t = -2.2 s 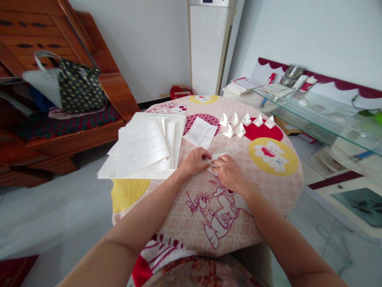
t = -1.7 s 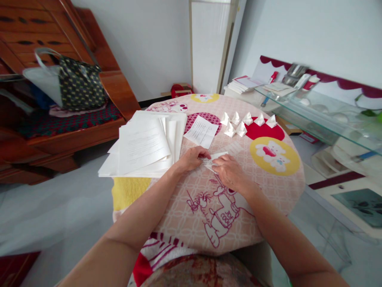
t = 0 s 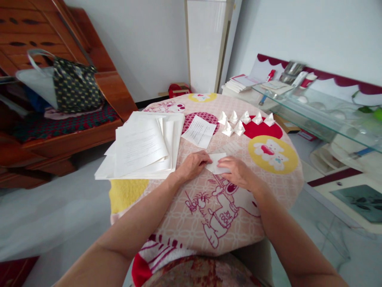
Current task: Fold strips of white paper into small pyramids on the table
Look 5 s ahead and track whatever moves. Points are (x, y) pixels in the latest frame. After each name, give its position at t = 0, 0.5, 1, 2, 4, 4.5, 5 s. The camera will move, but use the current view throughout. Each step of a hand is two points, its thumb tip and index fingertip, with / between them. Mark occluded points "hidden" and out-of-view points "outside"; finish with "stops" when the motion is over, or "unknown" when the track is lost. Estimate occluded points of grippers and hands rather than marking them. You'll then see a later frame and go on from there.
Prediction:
left hand: (205, 163)/(213, 164) (207, 170)/(215, 172) (207, 171)/(215, 173) (207, 175)/(216, 178) (209, 182)/(217, 178) stops
right hand: (223, 172)/(217, 172) (227, 172)/(219, 173) (224, 172)/(220, 175) (216, 160)/(217, 164) (214, 160)/(215, 163) (221, 160)/(220, 163) (218, 167)/(217, 162)

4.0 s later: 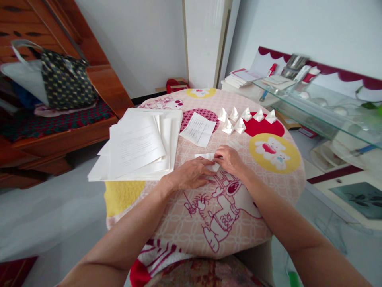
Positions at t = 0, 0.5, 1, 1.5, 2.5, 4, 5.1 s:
right hand: (214, 159)/(215, 163) (221, 159)/(220, 163) (218, 166)/(217, 161) (224, 159)/(223, 158) (220, 161)/(219, 159) (230, 154)/(225, 155) (216, 155)/(216, 160)

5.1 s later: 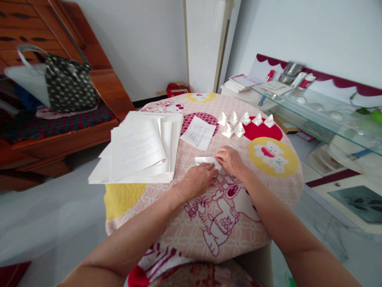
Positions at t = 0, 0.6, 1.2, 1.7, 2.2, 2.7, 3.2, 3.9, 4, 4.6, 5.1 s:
left hand: (214, 181)/(216, 176) (212, 179)/(214, 176) (205, 166)/(210, 166) (204, 168)/(206, 170) (208, 169)/(209, 168) (208, 169)/(209, 168) (204, 161)/(205, 161) (198, 161)/(201, 159) (194, 162)/(199, 159) (203, 164)/(203, 159) (207, 157)/(202, 158)
right hand: (216, 158)/(216, 163) (218, 163)/(217, 168) (218, 165)/(217, 170) (222, 166)/(221, 172) (215, 159)/(214, 159) (232, 159)/(230, 160) (215, 161)/(214, 162) (214, 163)/(214, 163) (214, 163)/(214, 163) (216, 164)/(215, 160) (223, 157)/(224, 156)

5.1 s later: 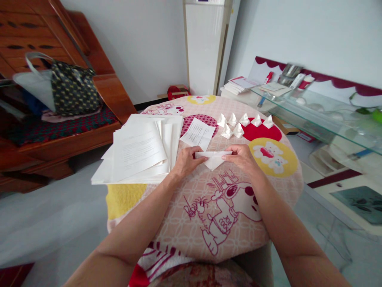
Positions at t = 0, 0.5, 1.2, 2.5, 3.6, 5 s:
left hand: (206, 158)/(202, 159) (197, 162)/(205, 162) (201, 166)/(200, 170) (200, 164)/(198, 167) (199, 164)/(198, 165) (204, 168)/(213, 172)
right hand: (223, 158)/(223, 157) (221, 161)/(217, 165) (220, 168)/(221, 173) (220, 166)/(227, 171) (220, 165)/(224, 169) (232, 168)/(231, 170)

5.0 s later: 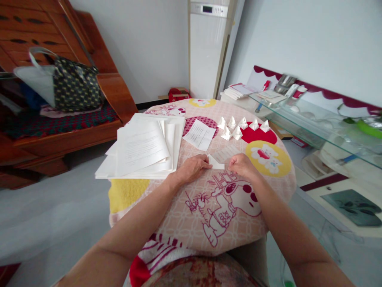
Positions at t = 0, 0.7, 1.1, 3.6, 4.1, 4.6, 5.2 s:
small folded white paper: (214, 163) (212, 162) (208, 162) hidden (207, 164) (212, 146) (212, 148)
left hand: (204, 168)/(212, 171) (208, 165)/(209, 165) (198, 165)/(203, 162) (227, 143)/(221, 146) (203, 135)/(203, 140) (208, 141)/(205, 138) (208, 145)/(207, 141)
right hand: (230, 169)/(229, 170) (215, 167)/(214, 167) (214, 167)/(214, 167) unknown

